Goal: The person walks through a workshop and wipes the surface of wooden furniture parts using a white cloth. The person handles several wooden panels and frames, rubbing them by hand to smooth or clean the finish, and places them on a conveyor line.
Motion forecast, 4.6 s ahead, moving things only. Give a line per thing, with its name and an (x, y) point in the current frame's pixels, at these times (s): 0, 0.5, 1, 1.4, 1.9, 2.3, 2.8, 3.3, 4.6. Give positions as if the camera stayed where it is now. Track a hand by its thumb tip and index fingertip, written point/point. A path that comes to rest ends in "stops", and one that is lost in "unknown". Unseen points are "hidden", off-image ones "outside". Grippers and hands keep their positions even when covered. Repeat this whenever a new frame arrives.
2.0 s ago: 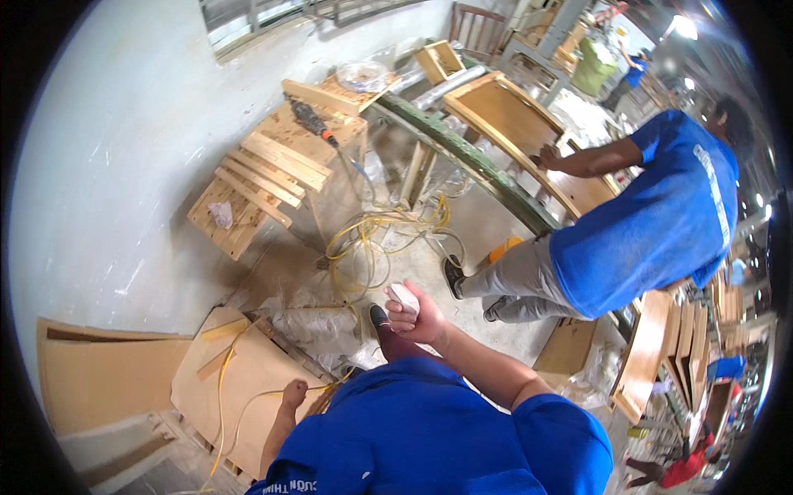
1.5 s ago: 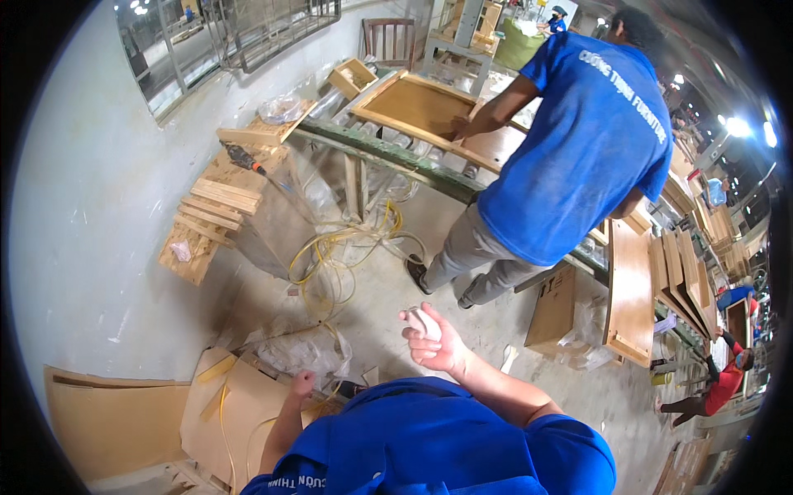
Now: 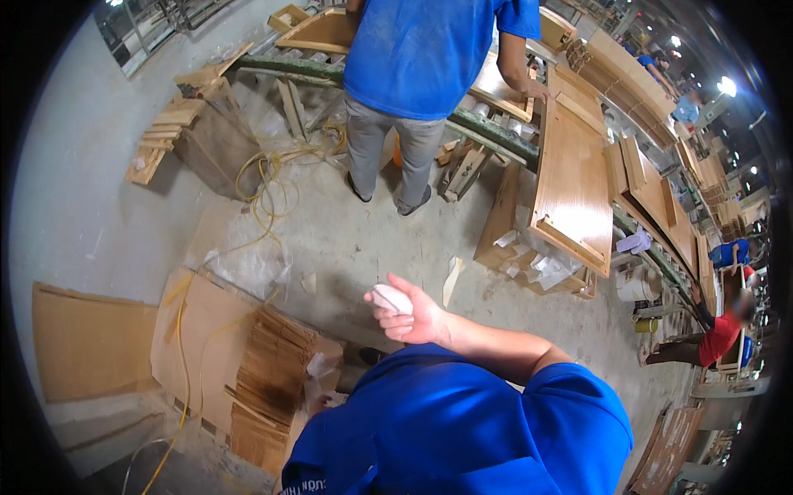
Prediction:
folded white sanding cloth: (392, 298) (482, 300) (525, 292) (512, 312) (393, 349) (256, 401) (233, 413) (263, 416) (266, 454)
left hand: (337, 403)/(332, 393) (356, 368)/(355, 359) (450, 414)/(440, 410) (437, 409)/(430, 403) (375, 401)/(370, 396) (286, 391)/(258, 390) (266, 396)/(266, 401) (295, 405)/(291, 405) (290, 439)/(292, 445)
right hand: (390, 275)/(369, 298) (477, 264)/(462, 285) (506, 264)/(503, 287) (491, 283)/(489, 308) (375, 322)/(374, 338) (260, 369)/(260, 383) (241, 362)/(246, 369) (275, 309)/(285, 304) (273, 378)/(273, 380)

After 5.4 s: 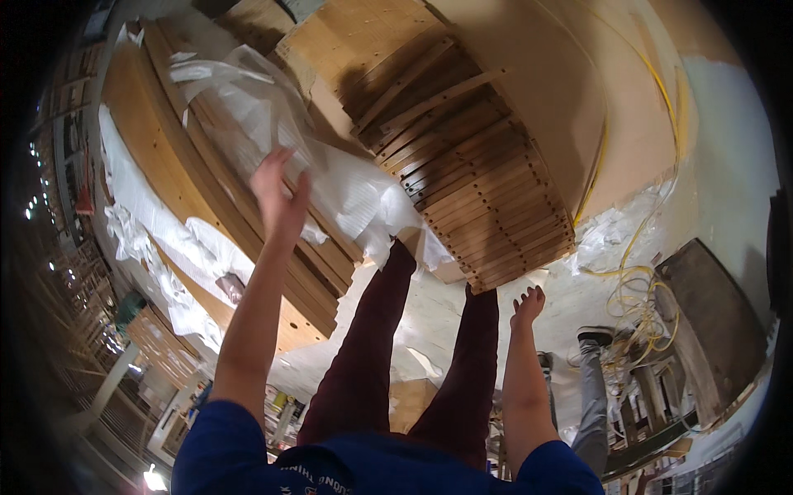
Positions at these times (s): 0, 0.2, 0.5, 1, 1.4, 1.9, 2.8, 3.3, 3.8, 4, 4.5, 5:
bunch of narrow wooden slats: (502, 223) (502, 223) (502, 223) (502, 223) (502, 223) (500, 221) (489, 220) (498, 223) (498, 217) (506, 221) (503, 222) (529, 208)
bunch of narrow wooden slats: (428, 118) (428, 118) (428, 118) (428, 118) (428, 118) (436, 122) (432, 119) (447, 123) stops
left hand: (299, 176)/(285, 152) (382, 89)/(356, 68) (429, 99)/(407, 73) (387, 68)/(356, 52) (400, 86)/(377, 73) (408, 87)/(398, 72) (427, 97)/(405, 76) (333, 124)/(322, 126) (417, 168)/(405, 172) (442, 171)/(421, 168) (420, 201)/(423, 203) (451, 193)/(452, 193)
right hand: (530, 285)/(534, 280) (523, 281)/(524, 278) (519, 273)/(518, 269) (523, 269)/(518, 267) (523, 270)/(523, 274) (513, 276)/(504, 273) (520, 273)/(512, 268) (503, 291)/(483, 289) (493, 277)/(481, 260) (498, 273)/(483, 257) (505, 287)/(490, 266) (527, 278)/(514, 257)

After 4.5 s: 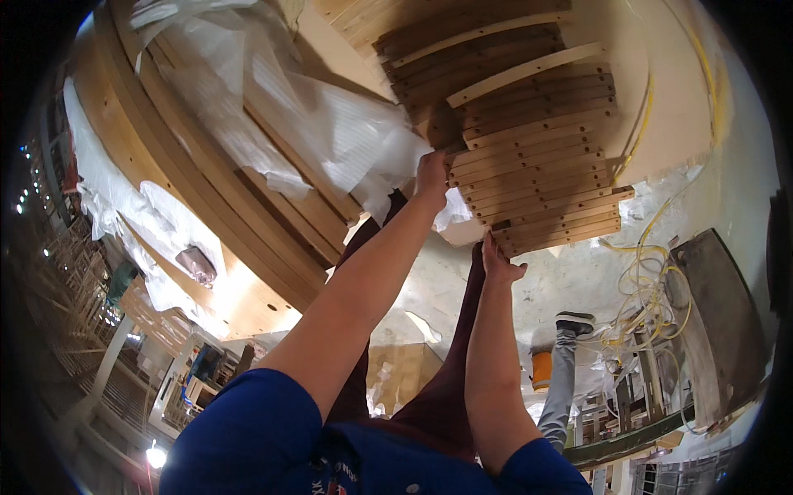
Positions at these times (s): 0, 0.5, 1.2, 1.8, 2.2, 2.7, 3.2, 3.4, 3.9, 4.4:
bunch of narrow wooden slats: (535, 186) (567, 174) (668, 143) stops
bunch of narrow wooden slats: (496, 72) (496, 72) (496, 72) (488, 62) (586, 26) (594, 3) stops
yellow air hose: (641, 124) (641, 124) (641, 124) (641, 124) (641, 124) (641, 124) (641, 124) (641, 124) (641, 124) (629, 194)
left hand: (444, 149)/(446, 152) (483, 143)/(483, 144) (594, 161)/(593, 151) (439, 60)/(408, 23) (555, 8)/outside (548, 56)/(549, 12) (581, 100)/(581, 72) (577, 120)/(578, 99) (569, 123)/(566, 107) (584, 127)/(578, 111)
right hand: (529, 261)/(514, 234) (556, 254)/(543, 228) (637, 186)/(619, 170) (512, 129)/(497, 127) (626, 68)/(606, 64) (610, 187)/(602, 180) (673, 227)/(661, 220) (688, 215)/(676, 205) (650, 200)/(639, 191) (612, 225)/(601, 232)

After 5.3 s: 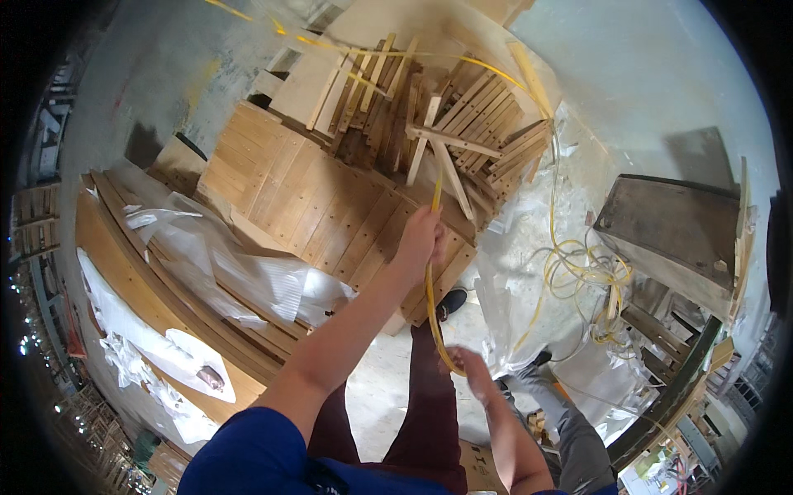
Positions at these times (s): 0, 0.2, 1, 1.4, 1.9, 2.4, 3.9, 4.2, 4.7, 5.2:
yellow air hose: (430, 278) (468, 255) (409, 201) stops
strip of translucent plastic wrap: hidden hidden (479, 234) (479, 234) (582, 307) (599, 357) stops
crumpled translucent plastic wrap: (502, 278) (502, 278) (502, 278) (502, 278) (502, 278) (502, 278) (475, 282) (444, 255) (448, 267) (150, 133)
left hand: (448, 214)/(448, 218) (453, 304)/(456, 279) (336, 252)/(337, 252) (351, 156)/(343, 160) (398, 156)/(388, 143) (454, 226)/(453, 214) (453, 267)/(470, 252) (438, 260)/(449, 261) (444, 280)/(459, 257) (220, 182)/(224, 168)
right hand: (461, 347)/(443, 351) (482, 243)/(445, 239) (454, 260)/(446, 254) (478, 230)/(499, 212) (593, 340)/(599, 339) (534, 209)/(545, 197) (496, 293)/(501, 282) (520, 251)/(542, 243) (458, 313)/(460, 309) (412, 297)/(407, 294)

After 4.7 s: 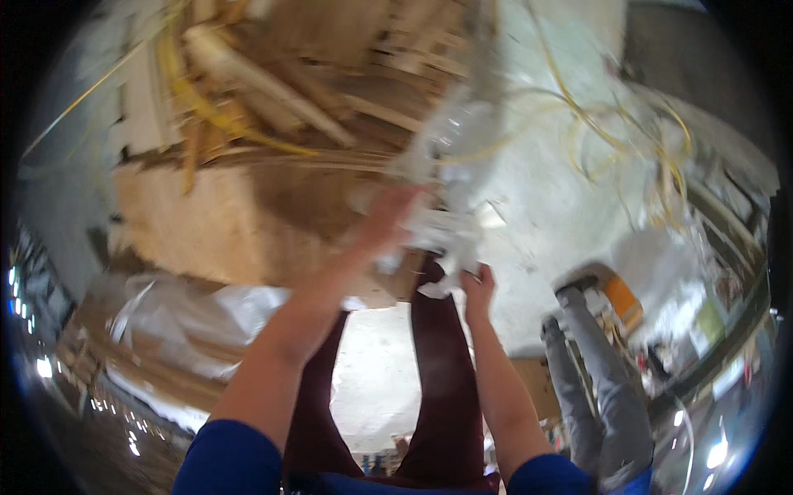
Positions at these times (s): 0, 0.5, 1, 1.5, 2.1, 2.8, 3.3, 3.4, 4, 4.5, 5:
crumpled translucent plastic wrap: (434, 210) (79, 245) (123, 229) stops
bunch of drilled wooden boards: (403, 239) (403, 239) (403, 239) (403, 239) (403, 239) (403, 239) (421, 232) (408, 237) (391, 231) (360, 228) (359, 223)
left hand: (423, 242)/(434, 204) (128, 262)/(127, 243) (314, 170)/(284, 175) (323, 173)/(287, 174) (332, 169)/(296, 171) (302, 267)/(286, 259) (356, 273)/(373, 271) (363, 272)/(377, 269) (356, 275)/(361, 274) (322, 264)/(326, 266) (342, 245)/(328, 236)
right hand: (466, 271)/(470, 261) (380, 284)/(377, 278) (514, 101)/(514, 94) (519, 51)/(520, 39) (482, 48)/(481, 41) (441, 114)/(459, 125) (432, 234)/(444, 227) (424, 247)/(433, 243) (397, 252)/(412, 240) (378, 249)/(389, 237) (349, 246)/(368, 229)

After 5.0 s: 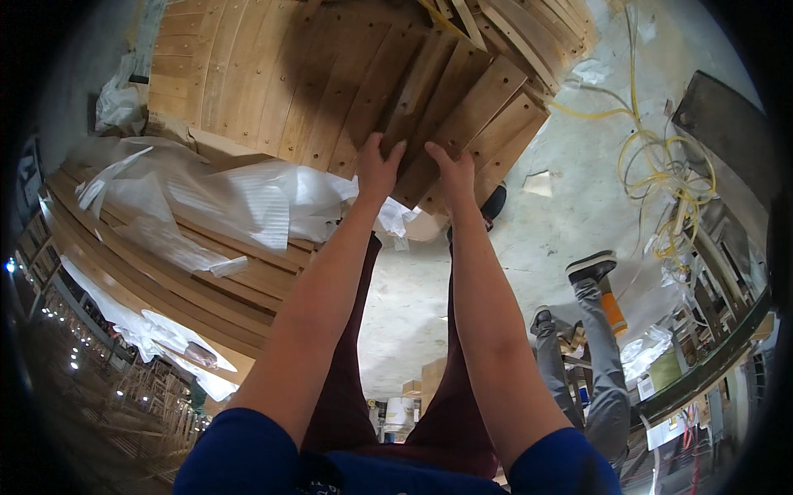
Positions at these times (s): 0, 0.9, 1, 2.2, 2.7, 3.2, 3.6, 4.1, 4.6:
bunch of drilled wooden boards: (446, 121) (474, 140) (480, 141) (461, 129) (461, 129) (461, 129) (461, 129) (451, 149) (447, 141)
small bundle of drilled wooden boards: (332, 93) (332, 93) (332, 93) (323, 111) (325, 89) (361, 86) (362, 101) (353, 107) (353, 107)
left hand: (407, 147)/(387, 137) (433, 166)/(410, 144) (437, 167)/(415, 145) (336, 186)/(314, 179) (337, 129)/(330, 119) (368, 138)/(345, 124) (391, 193)/(369, 177) (393, 210)/(414, 206) (423, 212)/(401, 207)
right hand: (426, 143)/(441, 137) (461, 168)/(495, 155) (459, 168)/(497, 156) (400, 78)/(417, 72) (361, 87)/(372, 90) (386, 102)/(392, 91) (514, 77)/(523, 64) (465, 64)/(484, 68) (504, 142)/(533, 135)

